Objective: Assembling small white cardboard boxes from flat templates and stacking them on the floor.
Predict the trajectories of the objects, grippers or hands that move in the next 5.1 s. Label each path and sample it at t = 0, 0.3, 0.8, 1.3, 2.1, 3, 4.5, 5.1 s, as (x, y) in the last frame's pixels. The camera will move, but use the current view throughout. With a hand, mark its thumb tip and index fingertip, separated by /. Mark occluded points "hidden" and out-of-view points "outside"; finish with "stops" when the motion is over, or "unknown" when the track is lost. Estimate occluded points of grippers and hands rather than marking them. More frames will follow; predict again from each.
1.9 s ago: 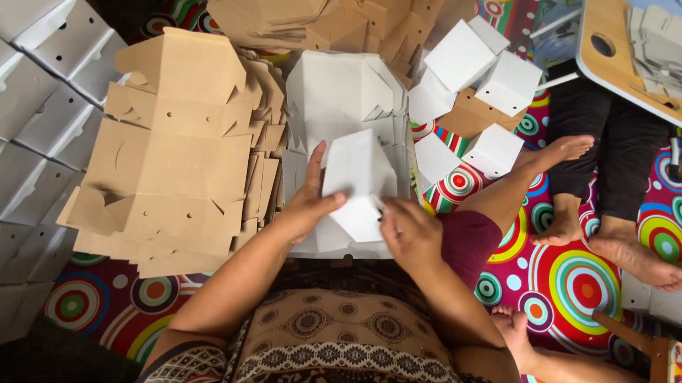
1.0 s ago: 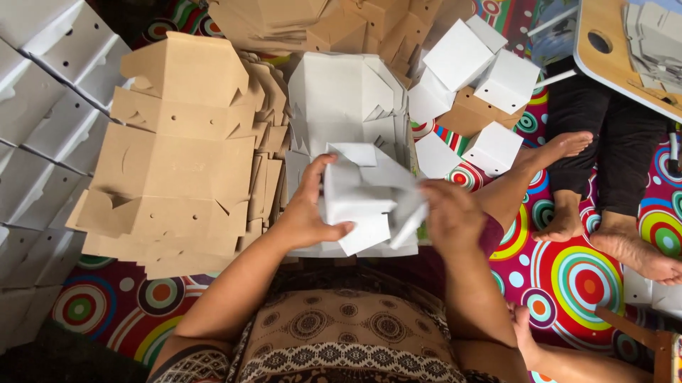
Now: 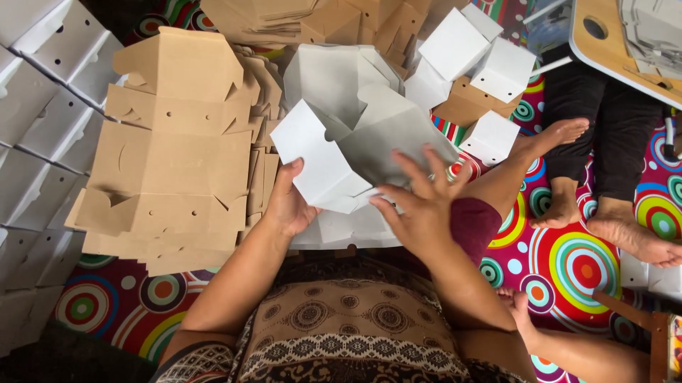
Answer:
small white cardboard box: (360, 154) (341, 149) (336, 157) (350, 118) (344, 126) (365, 124) (356, 117) (356, 117)
small white cardboard box: (429, 149) (429, 149) (429, 149) (429, 149) (429, 149) (429, 149) (429, 149) (539, 40)
left hand: (297, 153)/(323, 157) (268, 149)/(305, 151) (301, 182)/(280, 151) (361, 217)/(318, 167) (339, 175)/(335, 177) (295, 76)/(295, 74) (359, 239)/(377, 190) (362, 244)/(366, 193)
right hand: (369, 194)/(376, 190) (388, 190)/(393, 191) (367, 187)/(373, 197) (355, 180)/(352, 169) (356, 191)/(352, 192) (342, 219)/(335, 201) (427, 145)/(433, 146) (464, 120)/(482, 123)

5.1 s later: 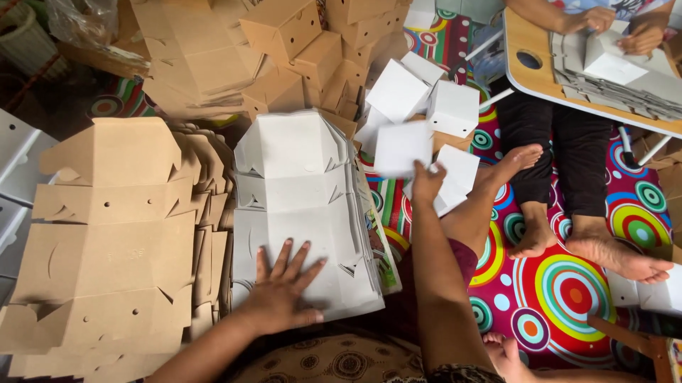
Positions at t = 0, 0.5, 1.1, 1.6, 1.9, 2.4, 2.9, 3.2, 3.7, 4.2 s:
small white cardboard box: (403, 149) (301, 279) (249, 315) (270, 319) (289, 344) (263, 332) outside (272, 283) (220, 294) (211, 299)
left hand: (326, 317)/(325, 257) (314, 295)/(299, 225) (312, 284)/(313, 259) (286, 305)/(251, 212) (275, 295)/(305, 304) (255, 302)/(274, 218) (289, 327)/(268, 245) (247, 275)/(274, 243) (230, 257)/(262, 238) (260, 278)/(270, 238)
right hand: (417, 162)/(436, 162) (382, 236)/(366, 238) (332, 284)/(337, 263) (345, 276)/(345, 282) (328, 354)/(330, 347) (398, 262)/(387, 260) (383, 242)/(373, 240) (361, 266)/(366, 255) (310, 284)/(313, 280) (306, 284)/(314, 272)

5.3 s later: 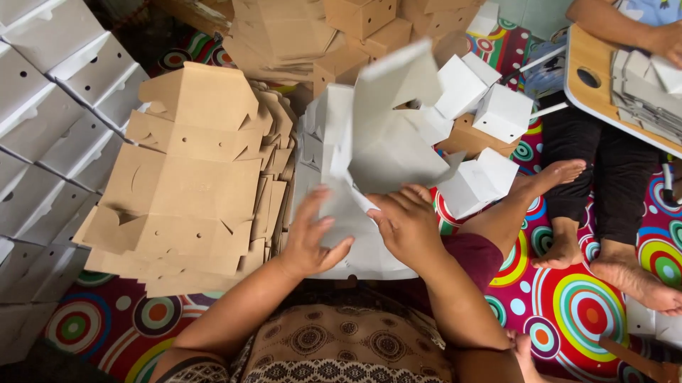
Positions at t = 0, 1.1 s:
small white cardboard box: (392, 133) (354, 167)
left hand: (352, 235)/(335, 217) (344, 202)/(351, 200)
right hand: (368, 208)/(368, 197) (414, 205)/(416, 206)

